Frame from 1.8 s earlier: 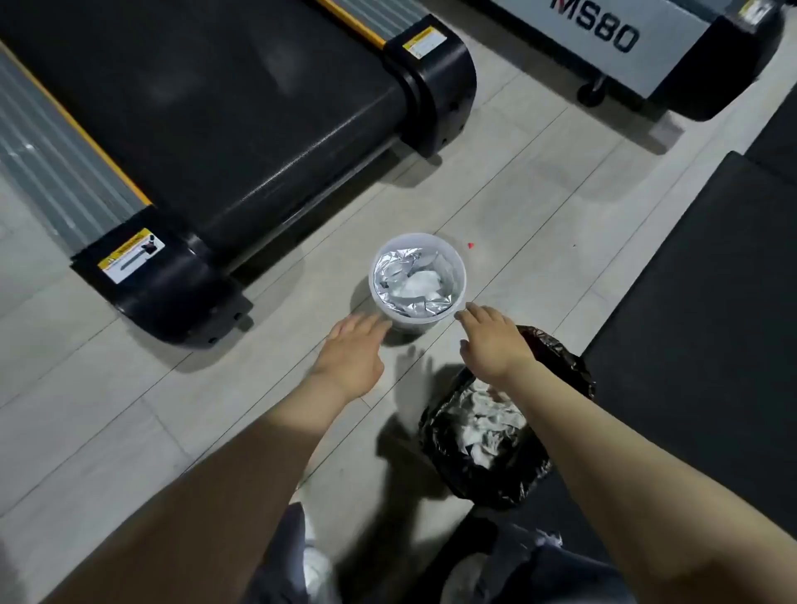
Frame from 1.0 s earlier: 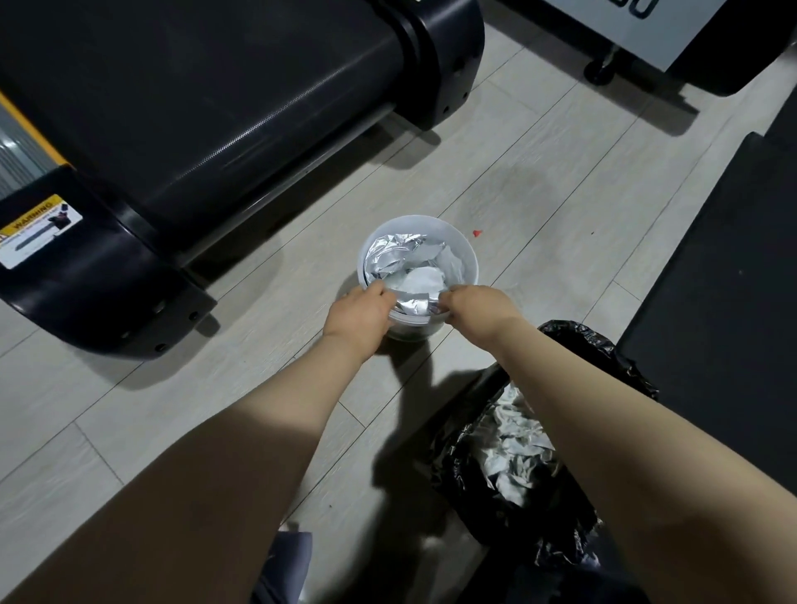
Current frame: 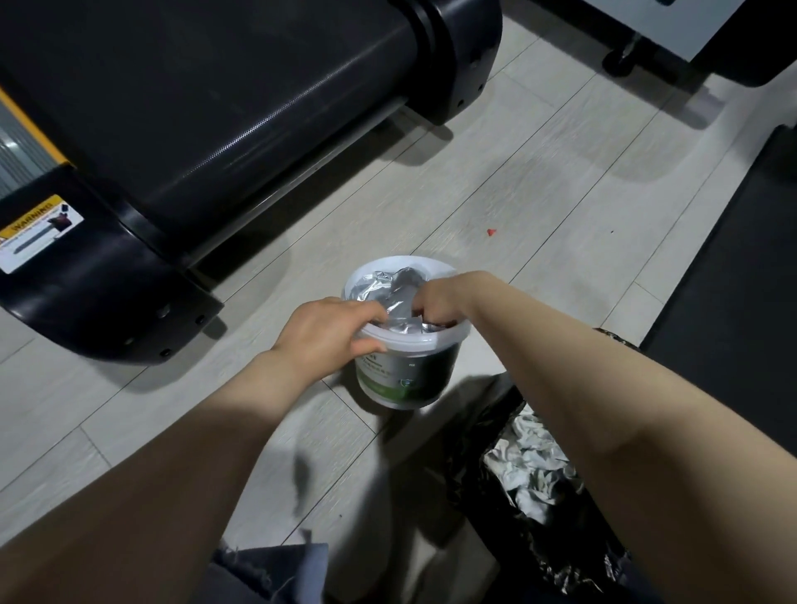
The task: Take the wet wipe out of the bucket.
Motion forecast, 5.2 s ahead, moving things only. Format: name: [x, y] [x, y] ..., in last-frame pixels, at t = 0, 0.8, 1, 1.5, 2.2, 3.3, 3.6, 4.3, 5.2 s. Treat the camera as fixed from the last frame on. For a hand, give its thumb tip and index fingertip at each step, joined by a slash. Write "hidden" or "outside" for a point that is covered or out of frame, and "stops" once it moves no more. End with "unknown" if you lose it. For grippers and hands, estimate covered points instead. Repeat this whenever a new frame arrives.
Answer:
white plastic wipe bucket: [406, 329] [403, 335] [406, 337] [408, 340] [408, 344] [403, 341] [395, 343] [388, 344] [415, 323]
white wet wipe: hidden hidden [406, 319] [434, 325] hidden hidden [413, 319] [433, 288] [490, 291]
left hand: [385, 347]/[384, 320] [382, 358]/[379, 340] [383, 360]/[380, 343] [381, 365]/[380, 349] [367, 388]/[366, 369] [375, 371]/[370, 355] [383, 366]/[372, 348] [389, 340]/[379, 336] [420, 371]/[443, 362]
right hand: [432, 317]/[421, 321] [420, 325]/[420, 332] [422, 315]/[416, 318] [426, 289]/[447, 309] [414, 362]/[394, 348] [424, 357]/[417, 356] [431, 324]/[434, 329] [451, 256]/[449, 263] [520, 290]/[516, 278]

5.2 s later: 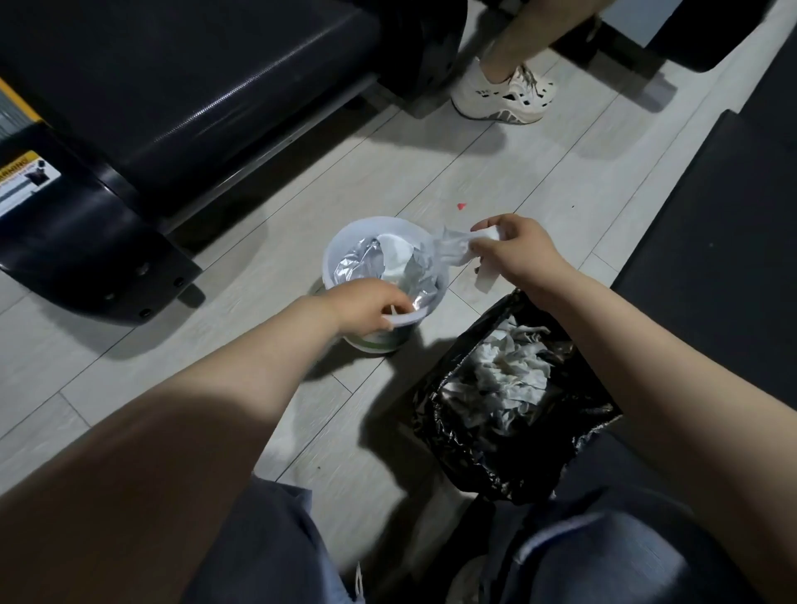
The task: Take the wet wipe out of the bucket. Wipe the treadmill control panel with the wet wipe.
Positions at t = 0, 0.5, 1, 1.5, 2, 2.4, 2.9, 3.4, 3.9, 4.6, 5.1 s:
white plastic wipe bucket: [384, 281] [377, 267] [377, 267] [377, 267] [377, 267] hidden hidden hidden hidden hidden hidden
white wet wipe: [451, 249] [450, 257] [424, 294] hidden hidden hidden hidden hidden hidden hidden hidden
left hand: [388, 324]/[410, 316] [394, 305]/[403, 291] [348, 323]/[386, 254] unknown
right hand: [474, 244]/[472, 234] [479, 247]/[474, 252] [444, 281]/[437, 277] unknown

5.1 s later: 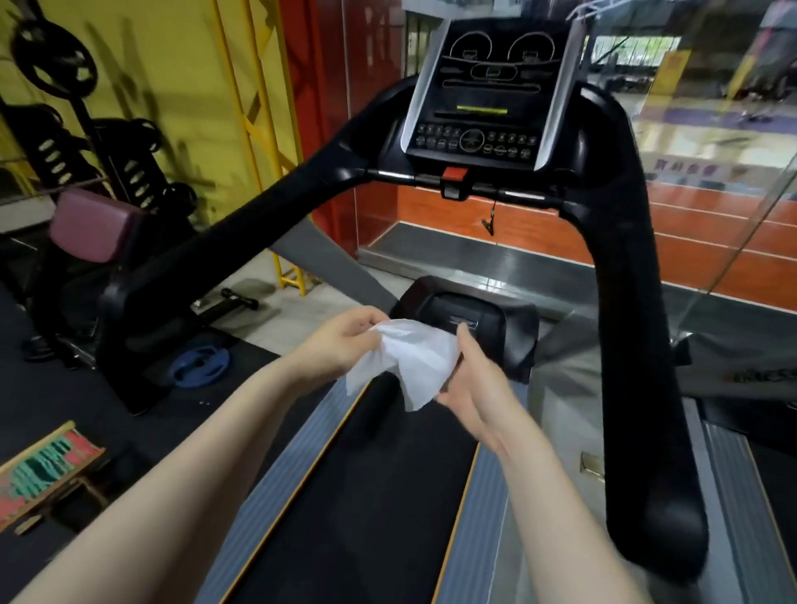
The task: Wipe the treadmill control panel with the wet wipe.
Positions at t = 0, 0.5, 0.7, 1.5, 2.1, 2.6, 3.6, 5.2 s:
white wet wipe: [410, 357] [445, 250] [441, 232] [444, 133] [466, 65] [449, 52] [468, 36] [499, 88]
left hand: [389, 338]/[392, 341] [413, 208]/[382, 212] [413, 207]/[402, 184] [430, 120]/[425, 120] [415, 86]/[419, 78] [410, 79]/[421, 72] [420, 73]/[425, 56] [470, 76]/[478, 64]
right hand: [450, 327]/[415, 340] [473, 211]/[480, 216] [463, 196]/[481, 203] [455, 120]/[457, 125] [473, 57]/[467, 55] [445, 76]/[440, 61] [466, 54]/[462, 44] [510, 84]/[505, 91]

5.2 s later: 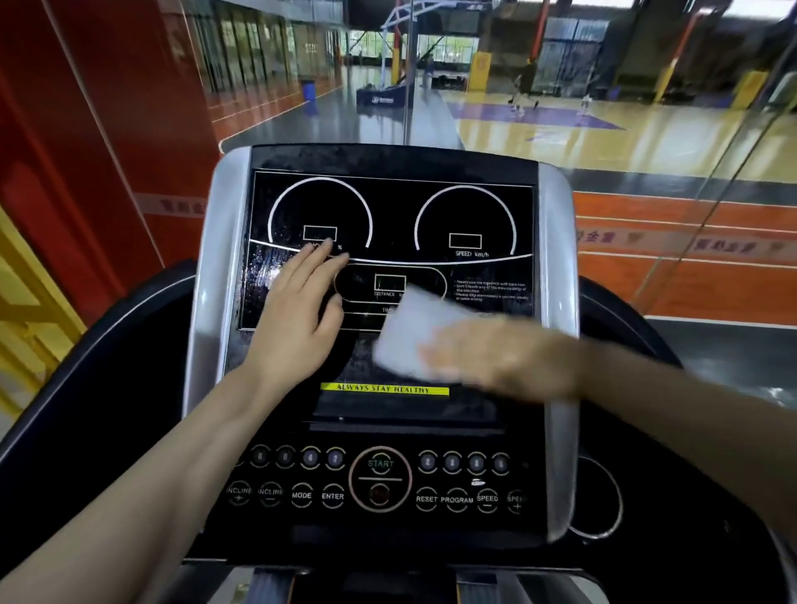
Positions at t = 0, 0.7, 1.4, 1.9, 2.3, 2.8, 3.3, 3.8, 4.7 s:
white wet wipe: [417, 336] [511, 215] [537, 478] [247, 483] [496, 485] [262, 504] [179, 335] [183, 335] [233, 167]
left hand: [334, 295]/[344, 254] [401, 300]/[416, 260] [341, 325]/[372, 292] [168, 376]/[183, 330] [189, 414]/[191, 363] [171, 438]/[184, 394] [83, 403]/[120, 389] [77, 392]/[120, 381] [192, 310]/[193, 263]
right hand: [450, 346]/[429, 330] [553, 286]/[502, 235] [536, 570]/[508, 491] [294, 546]/[236, 509] [495, 558]/[463, 480] [305, 554]/[261, 540] [196, 368]/[210, 348] [182, 334]/[225, 334] [243, 163]/[245, 145]

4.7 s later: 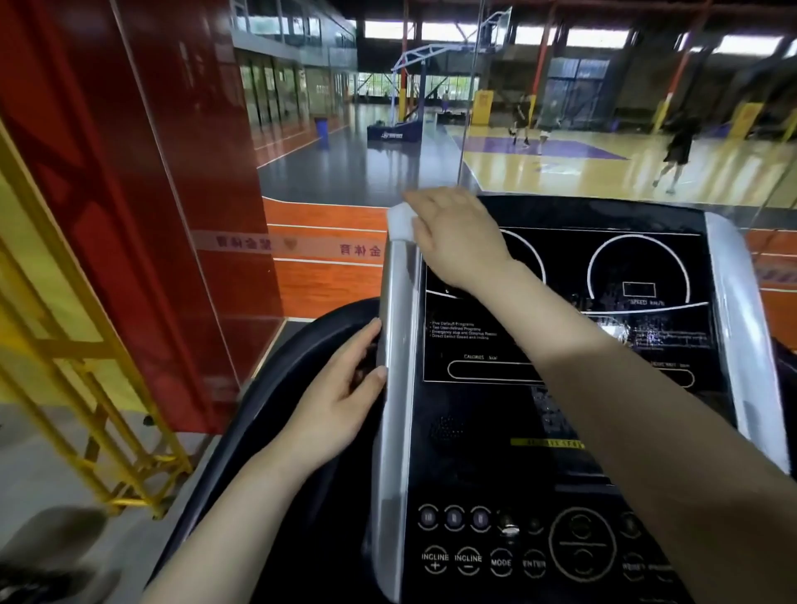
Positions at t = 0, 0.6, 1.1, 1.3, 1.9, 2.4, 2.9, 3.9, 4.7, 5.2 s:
white wet wipe: [402, 222] [480, 222] [480, 226] [613, 225] [757, 450] [740, 426] outside outside outside outside
left hand: [382, 366]/[380, 318] [391, 362]/[383, 313] [392, 368]/[382, 311] [430, 351]/[404, 292] [644, 446]/[652, 387] [674, 500]/[693, 444] [642, 569]/[668, 509] outside outside outside
right hand: [419, 218]/[412, 201] [494, 193]/[497, 211] [490, 194]/[494, 209] [650, 213]/[645, 213] [764, 459]/[770, 415] [756, 415]/[768, 377] [771, 588]/outside outside outside outside/[500, 592]

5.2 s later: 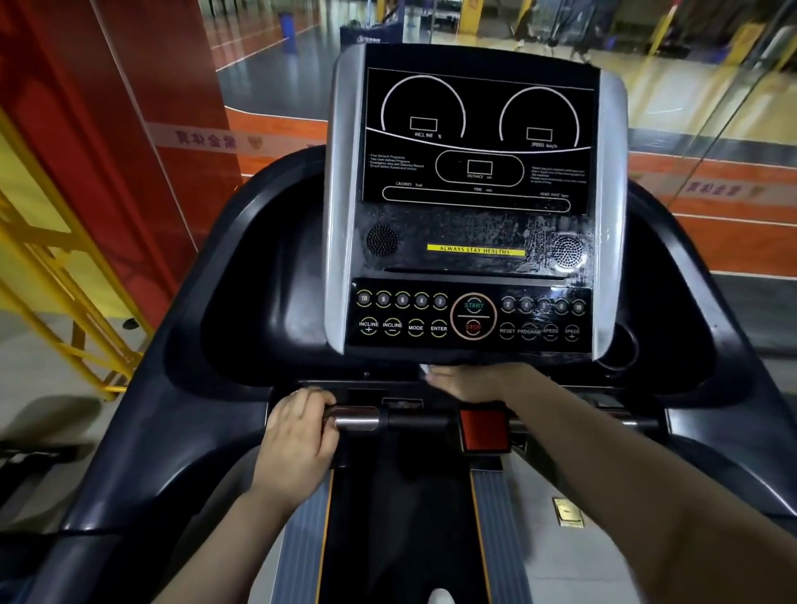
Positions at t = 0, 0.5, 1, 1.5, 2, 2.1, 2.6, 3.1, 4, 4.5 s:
white wet wipe: [427, 371] [571, 372] [651, 379] [637, 346] [604, 336] [608, 340] [621, 351] [626, 292] [623, 319] [670, 263]
left hand: [330, 420]/[334, 405] [388, 397]/[390, 378] [582, 388]/[565, 365] [575, 407]/[559, 377] [572, 408]/[558, 382] [572, 409]/[558, 382] [578, 401]/[564, 376] [584, 323]/[580, 290] [583, 330]/[584, 292] [578, 336]/[578, 295]
right hand: [422, 375]/[421, 367] [594, 401]/[599, 380] [649, 400]/[642, 390] [655, 335]/[646, 332] [607, 360]/[595, 333] [606, 363]/[590, 344] [644, 363]/[622, 359] [637, 319]/[620, 292] [640, 360]/[629, 338] [690, 294]/[693, 264]

